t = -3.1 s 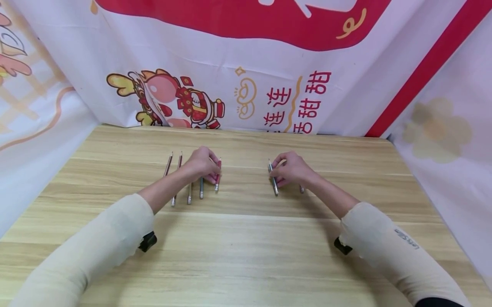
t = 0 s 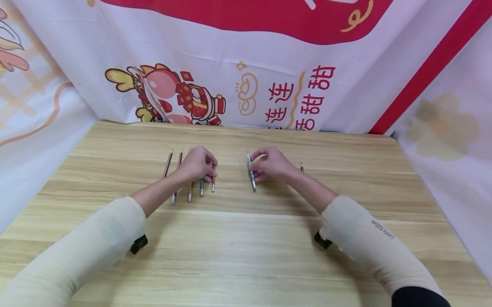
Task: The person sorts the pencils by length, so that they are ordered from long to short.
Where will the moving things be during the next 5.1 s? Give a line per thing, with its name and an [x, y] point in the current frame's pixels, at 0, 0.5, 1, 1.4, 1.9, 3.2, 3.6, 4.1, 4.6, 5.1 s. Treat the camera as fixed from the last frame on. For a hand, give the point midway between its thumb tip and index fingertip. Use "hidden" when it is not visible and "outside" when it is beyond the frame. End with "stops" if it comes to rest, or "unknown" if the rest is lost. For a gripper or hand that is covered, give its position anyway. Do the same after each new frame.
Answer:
short light blue pencil: [251, 173] [249, 172] [245, 172] [242, 173] [236, 173] [228, 173] [225, 174] stops
right hand: [245, 166] [242, 165] [239, 166] [235, 166] [230, 167] [223, 167] [221, 168] stops

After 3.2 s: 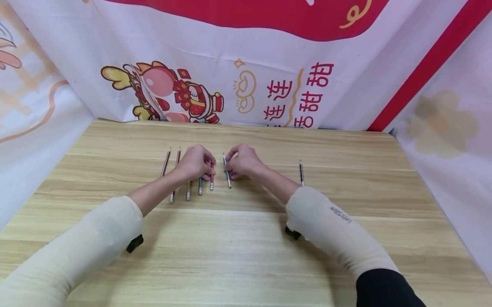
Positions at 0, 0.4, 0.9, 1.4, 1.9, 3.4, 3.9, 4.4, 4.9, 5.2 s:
left hand: [212, 168] [212, 167] [212, 167] [212, 167] [212, 168] [223, 169] stops
right hand: [222, 165] [219, 166] [218, 167] [218, 166] [216, 167] [251, 159] [268, 159] [283, 157] [298, 159] [296, 163]

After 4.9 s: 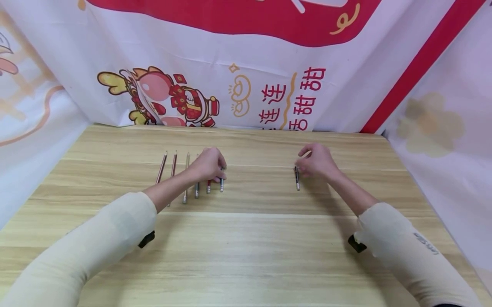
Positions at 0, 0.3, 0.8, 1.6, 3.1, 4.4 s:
short black pencil: [297, 177] [296, 178] [296, 177] [293, 175] [268, 175] [249, 175]
right hand: [293, 161] [291, 165] [290, 167] [288, 164] [264, 164] [245, 164]

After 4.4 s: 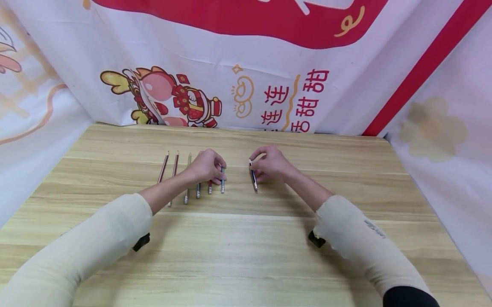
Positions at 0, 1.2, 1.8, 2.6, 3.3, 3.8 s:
short black pencil: [253, 177] [239, 178] [235, 177] stops
right hand: [247, 166] [232, 167] [229, 166] [229, 168] stops

